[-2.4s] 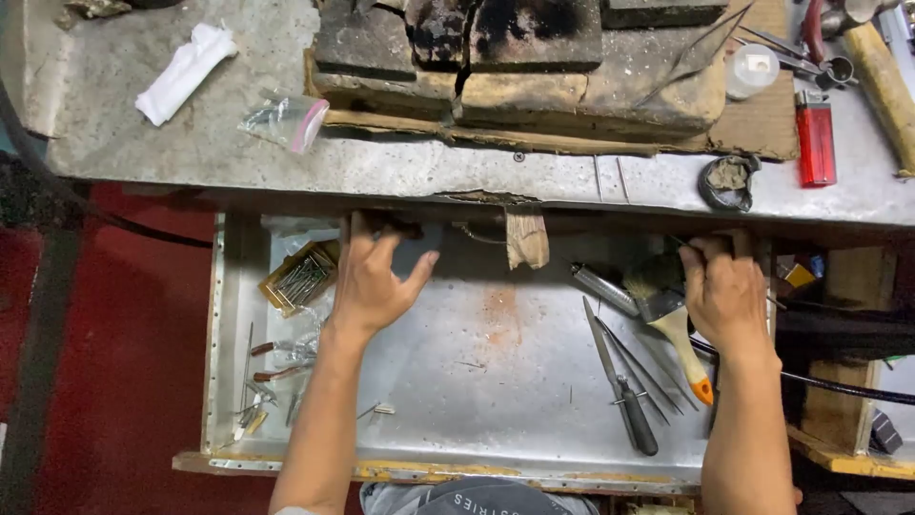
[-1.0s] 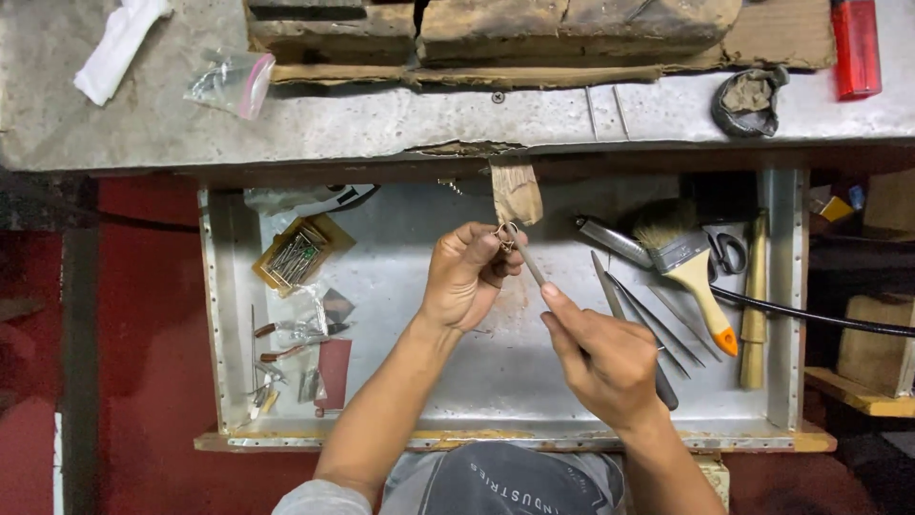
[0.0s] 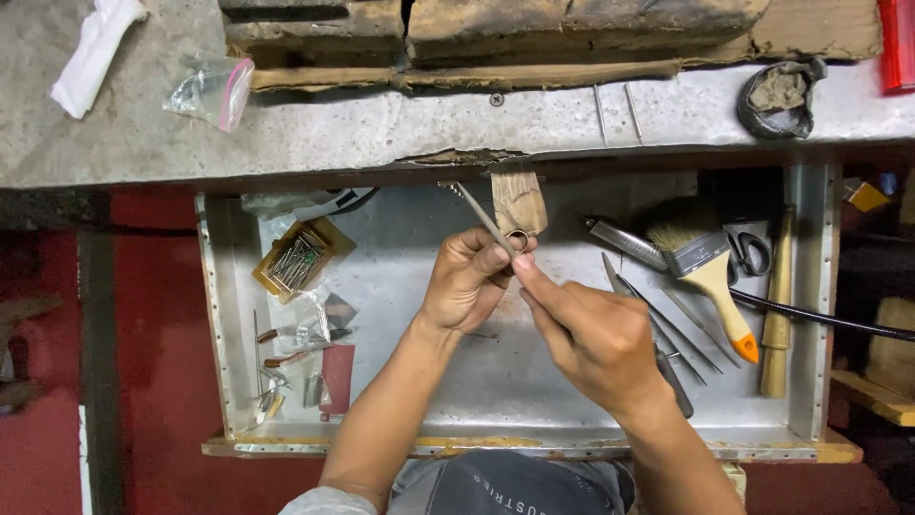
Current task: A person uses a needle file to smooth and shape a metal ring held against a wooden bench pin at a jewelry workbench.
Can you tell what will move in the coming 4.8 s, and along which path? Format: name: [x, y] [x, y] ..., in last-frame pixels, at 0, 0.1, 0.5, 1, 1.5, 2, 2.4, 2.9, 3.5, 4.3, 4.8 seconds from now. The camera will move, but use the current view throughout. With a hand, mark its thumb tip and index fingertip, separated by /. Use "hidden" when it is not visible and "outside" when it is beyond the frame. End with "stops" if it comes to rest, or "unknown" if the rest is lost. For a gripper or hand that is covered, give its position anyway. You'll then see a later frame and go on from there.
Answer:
needle file: [492, 227] [544, 266] [538, 263] [544, 261] [513, 238] [550, 270] [550, 271] [514, 238] [545, 241] [517, 254] [511, 247]
right hand: [536, 284]/[520, 275] [574, 313]/[563, 295] [574, 309]/[556, 293] [580, 309]/[570, 296] [557, 287]/[542, 276] [584, 319]/[572, 307] [573, 328]/[574, 309] [547, 296]/[535, 281] [567, 298]/[562, 278] [552, 315]/[546, 294] [561, 306]/[545, 287]

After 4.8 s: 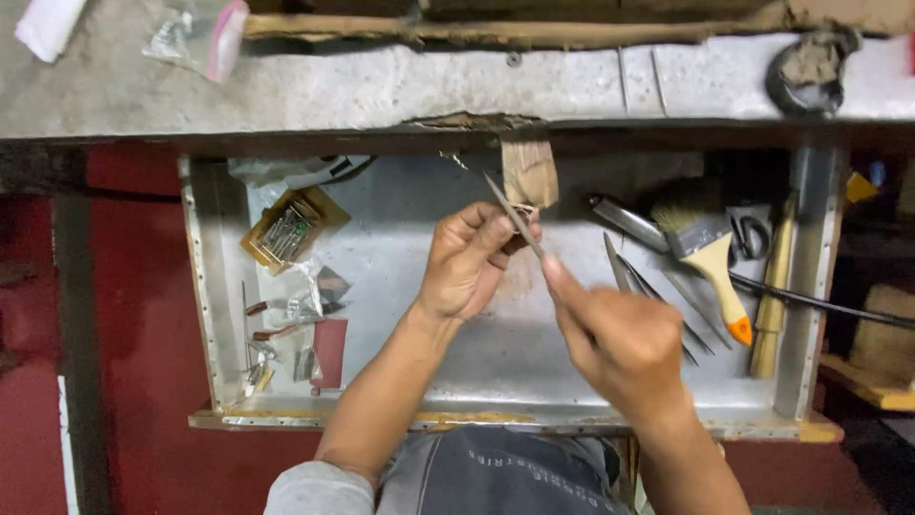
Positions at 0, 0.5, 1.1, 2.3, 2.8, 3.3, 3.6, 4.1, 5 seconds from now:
needle file: [519, 222] [514, 205] [496, 194] [503, 205] [538, 238] [528, 227] [502, 199] [544, 232] [498, 193]
right hand: [566, 284]/[553, 264] [557, 274]/[543, 251] [545, 262]/[528, 240] [558, 265]/[539, 254] [565, 293]/[546, 259] [552, 298]/[549, 264] [539, 278]/[530, 244] [572, 307]/[572, 277] [549, 269]/[536, 231]

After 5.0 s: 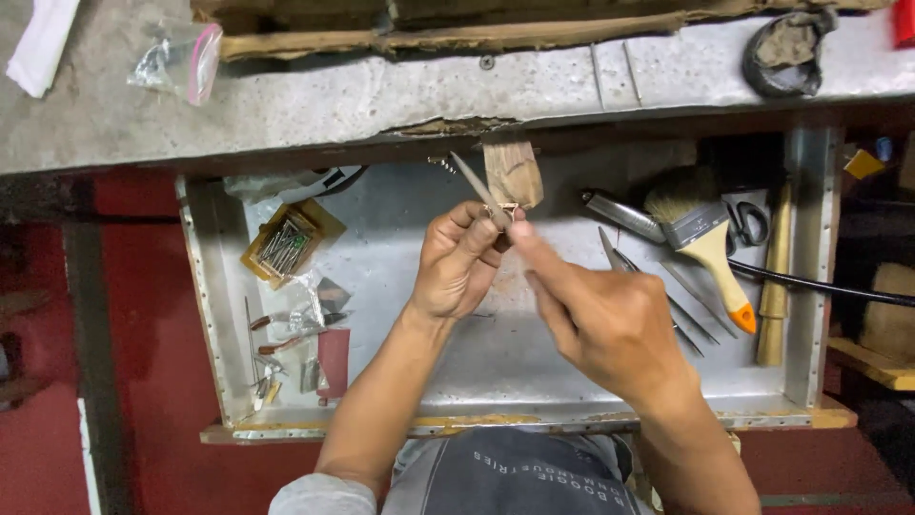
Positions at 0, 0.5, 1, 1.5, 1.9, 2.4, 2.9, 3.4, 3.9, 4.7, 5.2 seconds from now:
metal ring: [506, 215] [524, 254] [508, 222] [509, 220] [508, 220] [513, 220] [512, 218] [505, 221] stops
needle file: [485, 195] [553, 214] [557, 206] [526, 230] [529, 233] [523, 225] [485, 198] [541, 238] [515, 218] [501, 208] [546, 239]
left hand: [490, 227]/[499, 222] [537, 271]/[513, 263] [507, 235]/[506, 231] [505, 224]/[502, 231] [502, 231]/[497, 235] stops
right hand: [542, 267]/[525, 231] [544, 276]/[544, 258] [575, 274]/[584, 237] [562, 284]/[550, 271] [562, 286]/[559, 264] [565, 285]/[558, 263] [539, 260]/[528, 238] [581, 293]/[566, 283] [560, 269]/[545, 261] [552, 265]/[539, 254] [588, 286]/[576, 278]

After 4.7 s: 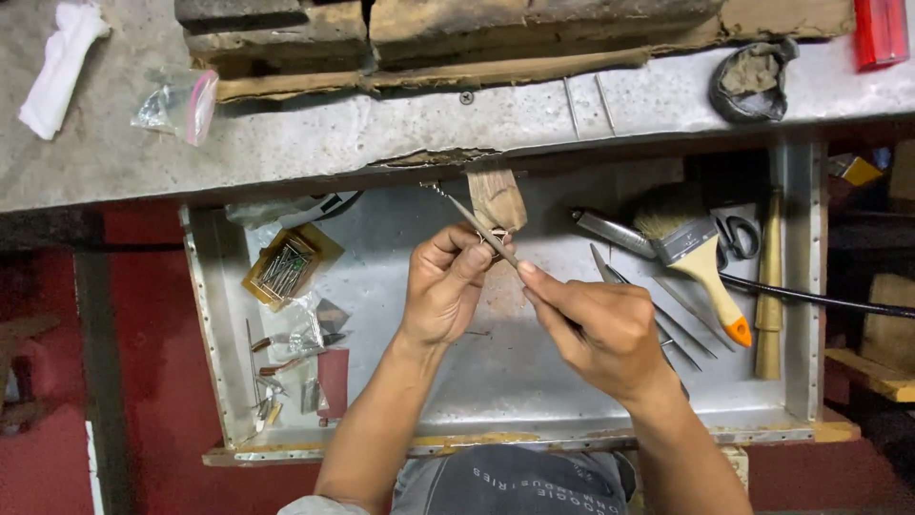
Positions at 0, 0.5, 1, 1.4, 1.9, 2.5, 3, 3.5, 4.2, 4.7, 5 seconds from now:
needle file: [483, 230] [528, 258] [474, 228] [470, 227] [515, 251] [512, 247] [492, 229] [478, 222] [496, 240] [481, 230] [474, 225]
right hand: [535, 284]/[521, 274] [571, 304]/[558, 296] [533, 279]/[508, 271] [527, 277]/[509, 273] [554, 304]/[537, 291] [555, 294]/[535, 283] [541, 287]/[524, 276] [534, 280]/[516, 270] [542, 294]/[522, 279] [531, 292]/[515, 273] [526, 284]/[507, 264]

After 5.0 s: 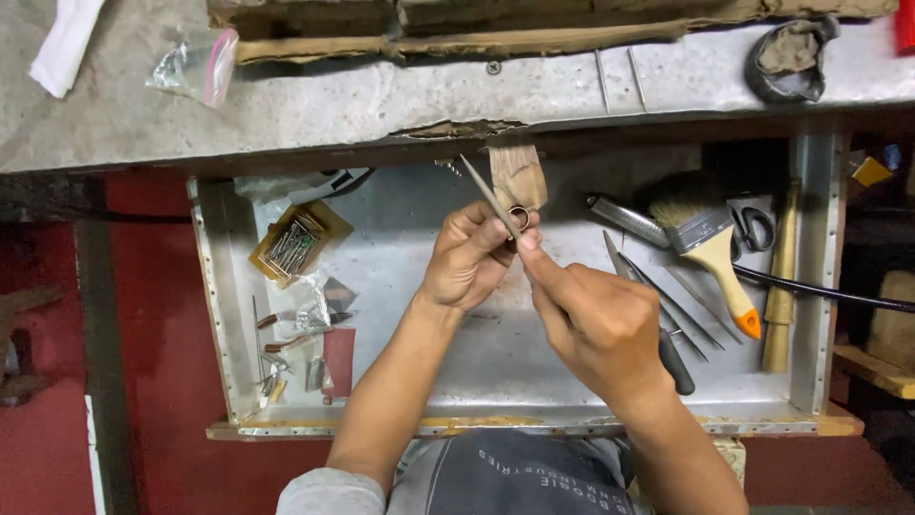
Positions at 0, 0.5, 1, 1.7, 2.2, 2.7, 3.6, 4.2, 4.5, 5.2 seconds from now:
needle file: [493, 202] [519, 244] [503, 201] [502, 202] [534, 238] [547, 251] [525, 217] [553, 240] stops
right hand: [543, 264]/[526, 242] [555, 303]/[550, 285] [550, 264]/[532, 242] [535, 281]/[530, 240] [559, 306]/[560, 271] [579, 313]/[581, 289] [566, 269]/[551, 252] [589, 291]/[580, 273] [598, 297]/[588, 281] [597, 294]/[582, 278]

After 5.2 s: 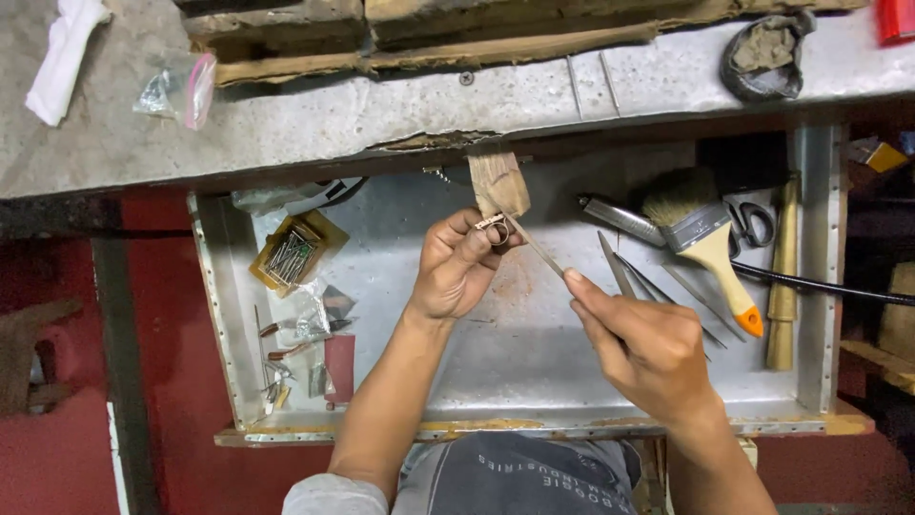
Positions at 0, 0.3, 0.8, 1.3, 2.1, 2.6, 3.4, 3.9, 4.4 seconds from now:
needle file: [536, 245] [504, 232] [528, 247] [520, 242] [507, 228] [493, 216] [490, 213] [526, 238] [537, 247]
right hand: [581, 298]/[565, 282] [556, 293]/[541, 281] [560, 290]/[553, 273] [566, 308]/[548, 289] [564, 287]/[547, 277] [548, 276]/[531, 268] [555, 266]/[535, 257] [589, 284]/[565, 274] [599, 295]/[580, 284]

